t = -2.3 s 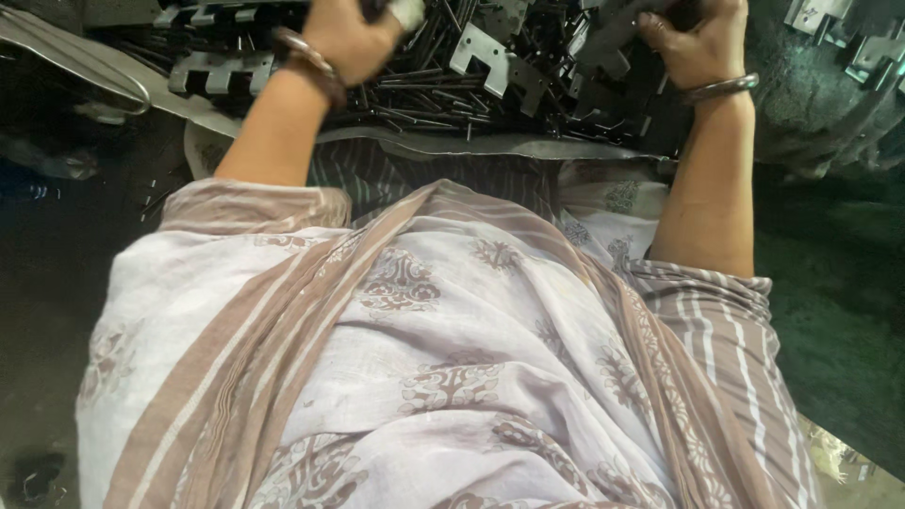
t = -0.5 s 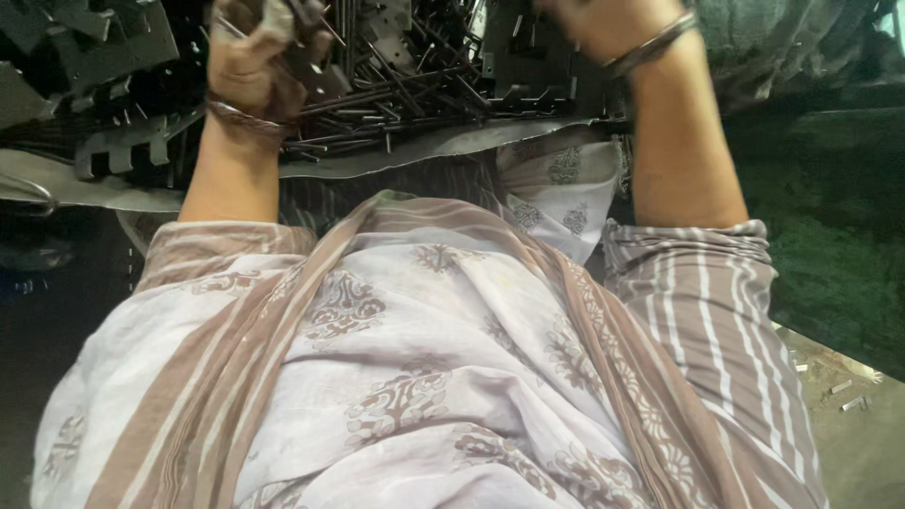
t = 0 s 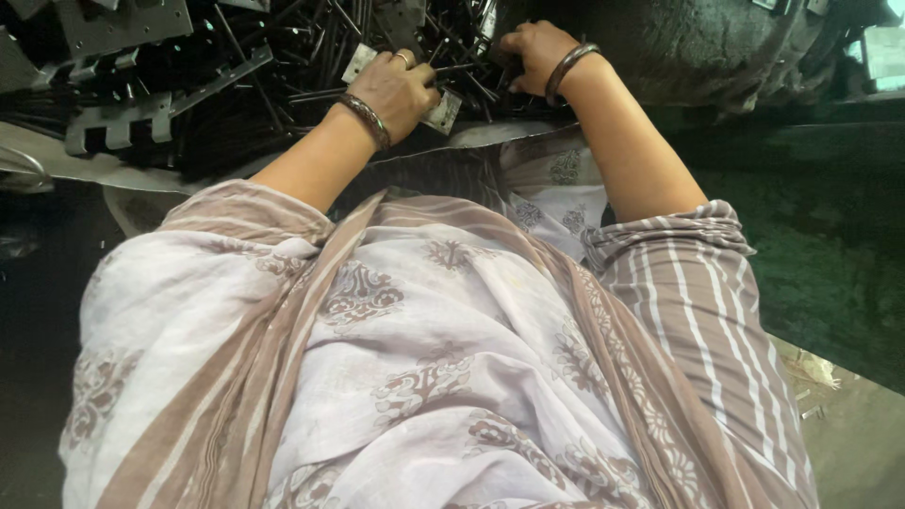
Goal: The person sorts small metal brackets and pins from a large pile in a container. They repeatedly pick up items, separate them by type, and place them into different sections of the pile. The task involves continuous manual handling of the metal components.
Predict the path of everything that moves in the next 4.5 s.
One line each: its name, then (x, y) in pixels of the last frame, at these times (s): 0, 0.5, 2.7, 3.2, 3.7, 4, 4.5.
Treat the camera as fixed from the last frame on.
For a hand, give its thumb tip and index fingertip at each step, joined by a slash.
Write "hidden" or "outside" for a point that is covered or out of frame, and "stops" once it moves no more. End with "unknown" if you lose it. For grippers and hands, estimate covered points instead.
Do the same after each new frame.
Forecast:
notched steel hinge leaf: (407, 91) (325, 37) hidden hidden hidden hidden hidden
notched steel hinge leaf: (505, 59) (488, 20) hidden hidden hidden hidden hidden
notched steel hinge leaf: hidden hidden (242, 27) (330, 93) (278, 44) (296, 51) (443, 2)
left hand: (416, 99)/(423, 98) outside outside (330, 116)/(326, 86) (300, 37)/(311, 36) (296, 20)/outside (381, 72)/outside
right hand: (513, 85)/(502, 46) outside (424, 43)/(401, 8) (412, 32)/(418, 2) unknown

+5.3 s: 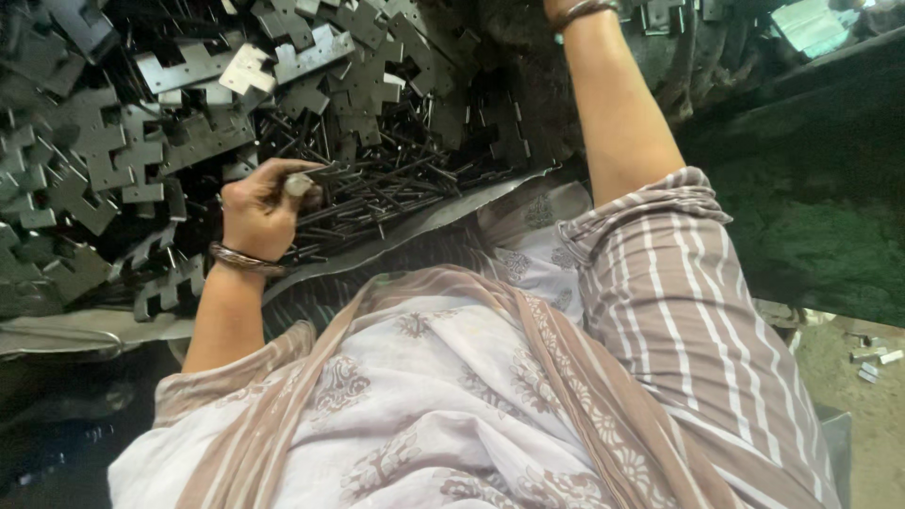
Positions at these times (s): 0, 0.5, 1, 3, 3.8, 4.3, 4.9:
notched steel hinge leaf: (294, 174) (166, 189) (372, 178) hidden hidden hidden hidden
notched steel hinge leaf: hidden hidden hidden hidden (159, 235) (276, 246) (254, 247)
left hand: (300, 177)/(311, 170) (182, 187)/(172, 163) (374, 172)/(379, 165) (211, 148)/(222, 129) (140, 246)/(120, 213) (267, 251)/(273, 224) (244, 257)/(251, 237)

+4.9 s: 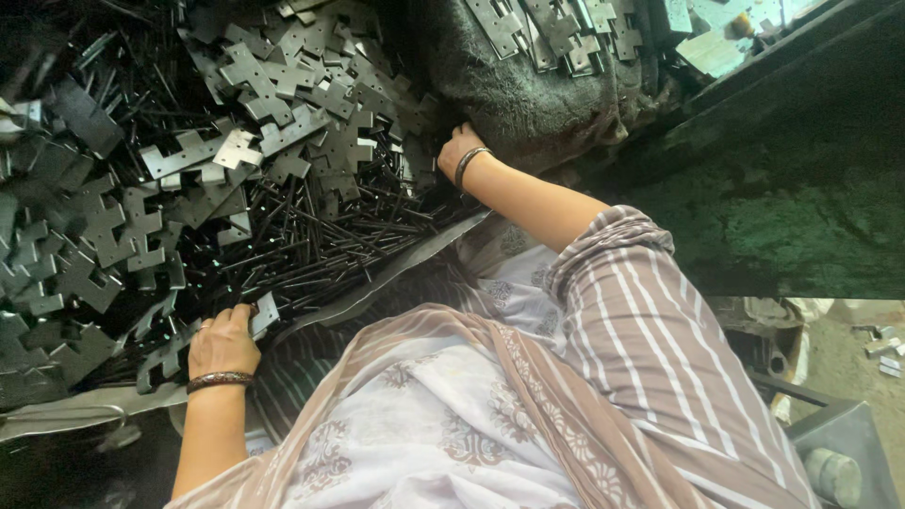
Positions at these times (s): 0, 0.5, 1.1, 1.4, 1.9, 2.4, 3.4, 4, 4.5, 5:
notched steel hinge leaf: (250, 321) (229, 307) (169, 324) (184, 313) (223, 284) (219, 299) (404, 179) (435, 145) hidden hidden
notched steel hinge leaf: hidden hidden (356, 213) (359, 218) (391, 160) (444, 171) (409, 171) (450, 136) hidden hidden
dark metal pin: hidden hidden (193, 314) (209, 305) (241, 278) (236, 290) hidden hidden hidden hidden
notched steel hinge leaf: hidden hidden hidden hidden hidden hidden hidden (282, 266) (249, 276) (196, 298)
left hand: (241, 332)/(247, 311) (225, 309)/(224, 295) (151, 294)/(142, 288) (177, 284)/(169, 273) (234, 268)/(211, 250) (227, 272)/(206, 256) (238, 242)/(182, 224) (243, 264)/(248, 246) (201, 281)/(194, 279) (136, 286)/(158, 280)
right hand: (459, 173)/(457, 166) (430, 173)/(424, 171) (371, 226)/(374, 210) (375, 222)/(375, 215) (408, 192)/(401, 159) (445, 154)/(447, 141) (440, 186)/(415, 165) (468, 161)/(460, 126) (496, 64)/(485, 15) unknown

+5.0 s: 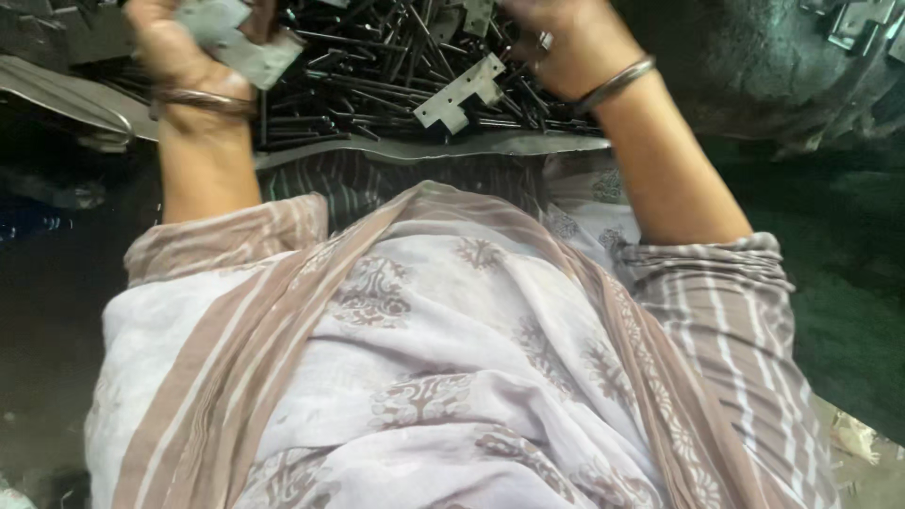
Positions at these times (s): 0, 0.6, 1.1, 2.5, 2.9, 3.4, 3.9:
notched steel hinge leaf: (460, 93) (511, 86) (460, 5) hidden hidden hidden hidden
notched steel hinge leaf: (240, 38) (412, 26) (415, 58) hidden hidden hidden hidden
notched steel hinge leaf: hidden hidden hidden outside (210, 47) (346, 58) (346, 54)
left hand: outside (430, 23)/(438, 10) (381, 15)/outside outside (191, 49)/outside (350, 69)/(352, 46) (340, 63)/(335, 46)

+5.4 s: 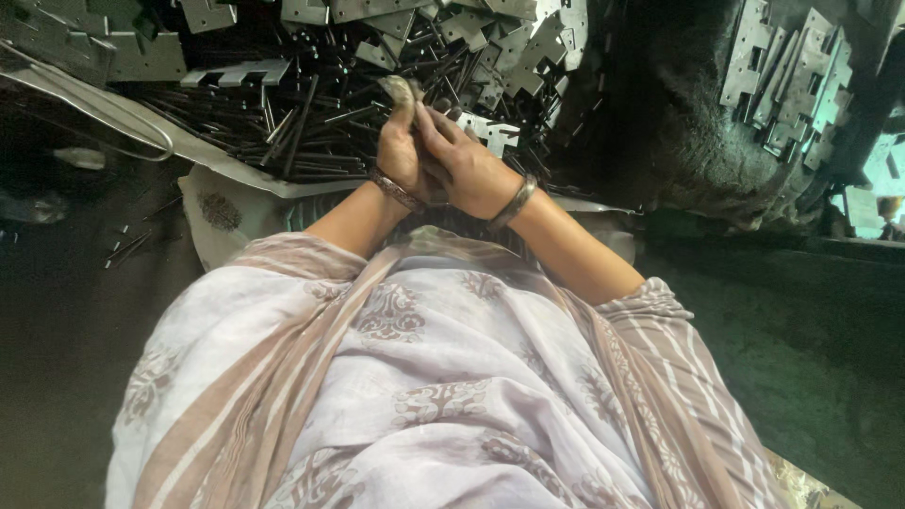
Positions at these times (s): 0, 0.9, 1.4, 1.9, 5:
notched steel hinge leaf: hidden (381, 87) (398, 73) (411, 62) hidden
notched steel hinge leaf: hidden (465, 139) (446, 136) (545, 133) hidden
left hand: (410, 96)/(436, 91) (372, 95)/(399, 61) unknown

